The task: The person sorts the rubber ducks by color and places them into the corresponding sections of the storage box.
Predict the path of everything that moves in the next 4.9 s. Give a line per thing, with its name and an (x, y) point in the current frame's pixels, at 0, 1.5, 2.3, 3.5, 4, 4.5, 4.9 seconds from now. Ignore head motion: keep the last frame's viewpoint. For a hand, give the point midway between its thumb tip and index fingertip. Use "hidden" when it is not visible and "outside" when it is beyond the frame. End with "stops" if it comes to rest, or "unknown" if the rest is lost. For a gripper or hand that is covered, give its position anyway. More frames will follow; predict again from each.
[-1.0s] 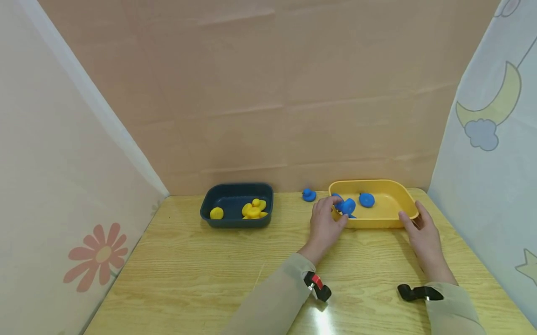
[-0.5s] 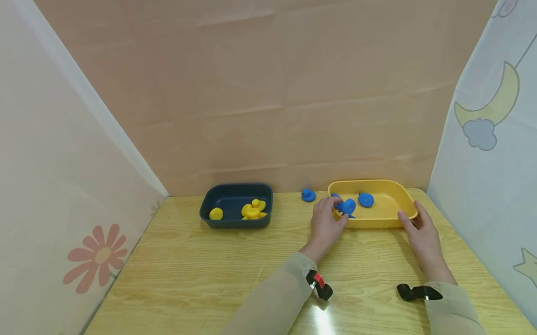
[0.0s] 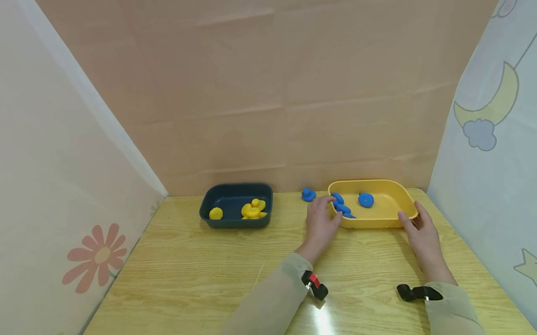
blue rubber duck: (308, 195) (308, 195) (312, 197) (313, 202) (313, 203) (317, 203) (335, 202)
left hand: (344, 207) (315, 197) (318, 199) (318, 203) (317, 205) (322, 205) (339, 204)

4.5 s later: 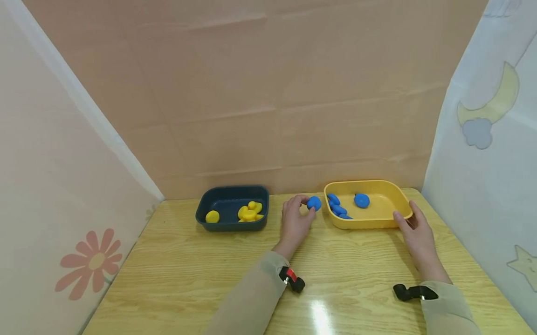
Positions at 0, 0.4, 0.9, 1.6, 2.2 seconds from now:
blue rubber duck: (313, 204) (331, 202) (343, 208) (347, 212) (361, 214)
left hand: (318, 206) (335, 205) (349, 209) stops

